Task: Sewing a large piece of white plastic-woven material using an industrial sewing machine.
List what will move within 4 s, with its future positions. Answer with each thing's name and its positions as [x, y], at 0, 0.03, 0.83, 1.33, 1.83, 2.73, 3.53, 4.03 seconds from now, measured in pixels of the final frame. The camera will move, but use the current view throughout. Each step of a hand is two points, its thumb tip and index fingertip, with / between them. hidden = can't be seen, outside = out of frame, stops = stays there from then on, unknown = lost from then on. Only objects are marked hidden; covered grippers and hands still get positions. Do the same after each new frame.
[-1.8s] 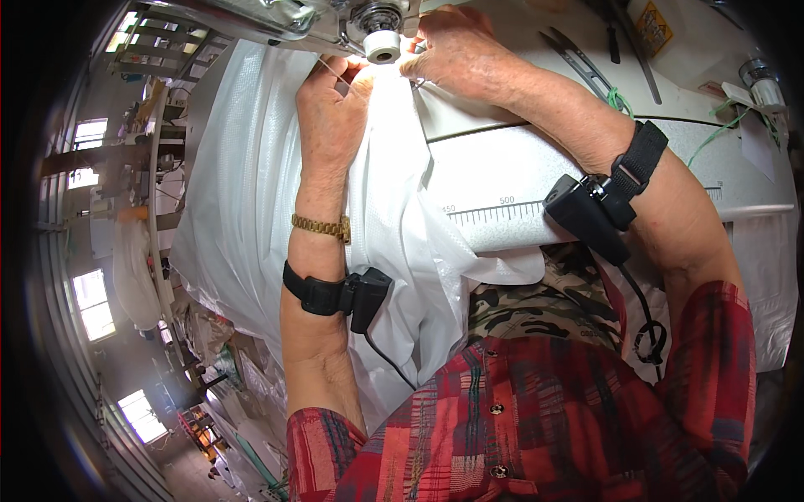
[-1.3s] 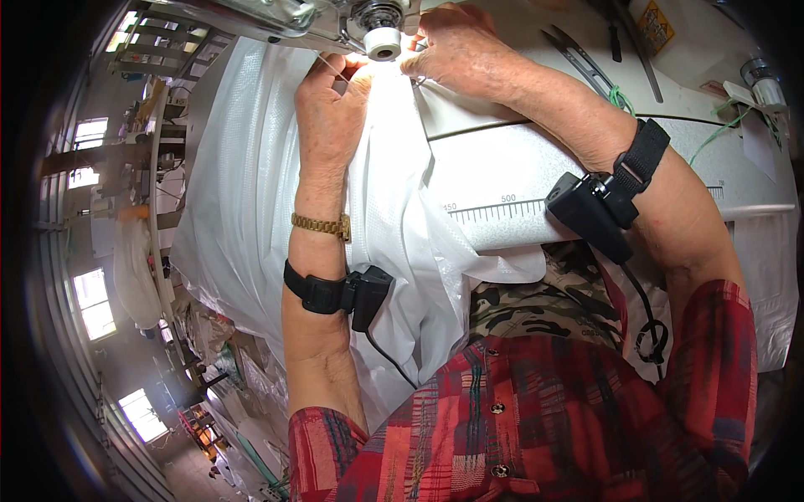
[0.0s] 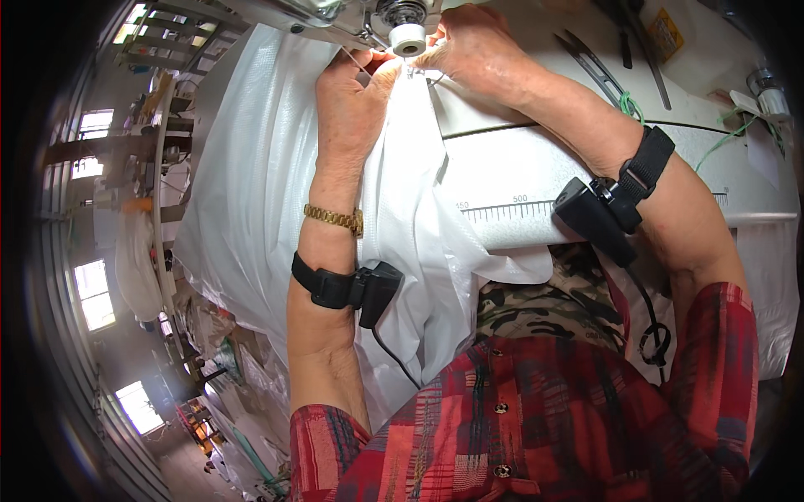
thin white sewing thread: [362, 68] [364, 67] [422, 58] [426, 71] [400, 72] [382, 49] [434, 72] hidden
left hand: [398, 66]/[391, 60] [400, 66]/[392, 60] [386, 62]/[410, 71] [395, 76]/[402, 74] [394, 77]/[391, 70] [372, 53]/[367, 51] [412, 87]/[419, 80] [454, 327]/[439, 307]
right hand: [403, 42]/[425, 54] [402, 44]/[425, 54] [478, 84]/[492, 78] [457, 86]/[462, 93] [404, 97]/[398, 89] [387, 59]/[407, 62] [455, 77]/[451, 72] [564, 273]/[558, 255]

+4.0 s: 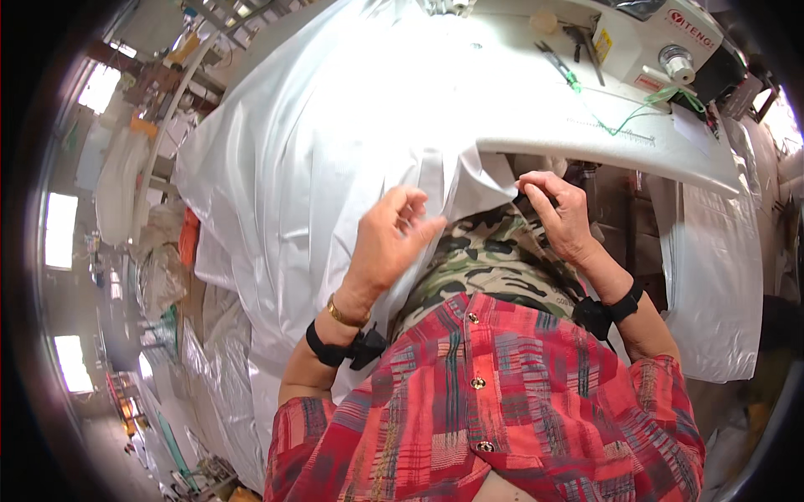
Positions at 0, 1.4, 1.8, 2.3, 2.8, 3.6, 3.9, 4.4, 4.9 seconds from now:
large white woven plastic sheet: [314, 176] [312, 249] [315, 228] [311, 175] [299, 163] [295, 188] [299, 187] [314, 177] [312, 175]
left hand: [434, 216]/[423, 200] [436, 258]/[432, 260] [430, 267]/[434, 266] [349, 240]/[350, 241] [400, 278]/[395, 277] [433, 275]/[432, 272] [441, 276]/[440, 276] stops
right hand: [529, 192]/[524, 180] [456, 306]/[470, 301] [441, 333]/[445, 320] [427, 194]/[433, 177] [357, 271]/[347, 255] [464, 58]/[467, 50] [463, 62]/[457, 42] [462, 65]/[456, 51] [467, 65]/[458, 52]

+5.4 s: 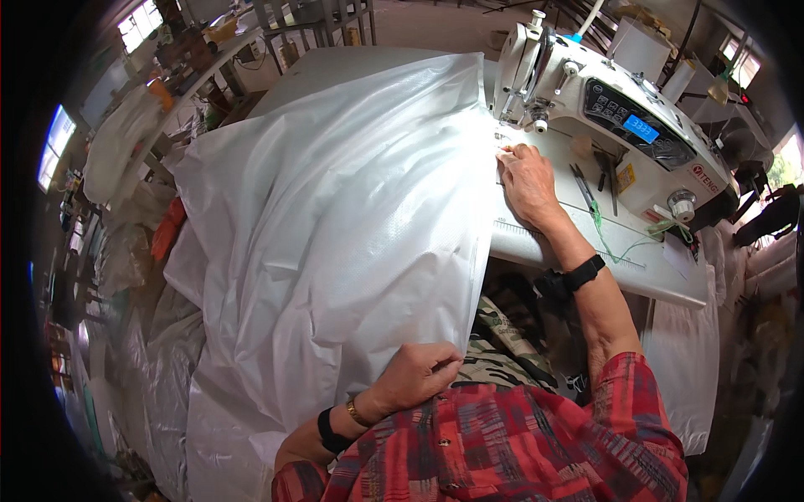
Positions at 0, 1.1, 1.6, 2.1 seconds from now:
large white woven plastic sheet: [339, 232] [331, 287] [329, 276] [322, 278]
left hand: [458, 366]/[458, 363] [448, 358]/[449, 335] [453, 360]/[444, 325] [456, 333]/[450, 325]
right hand: [507, 167]/[502, 159] [464, 332]/[458, 329] [442, 388]/[434, 377] [494, 214]/[480, 204]

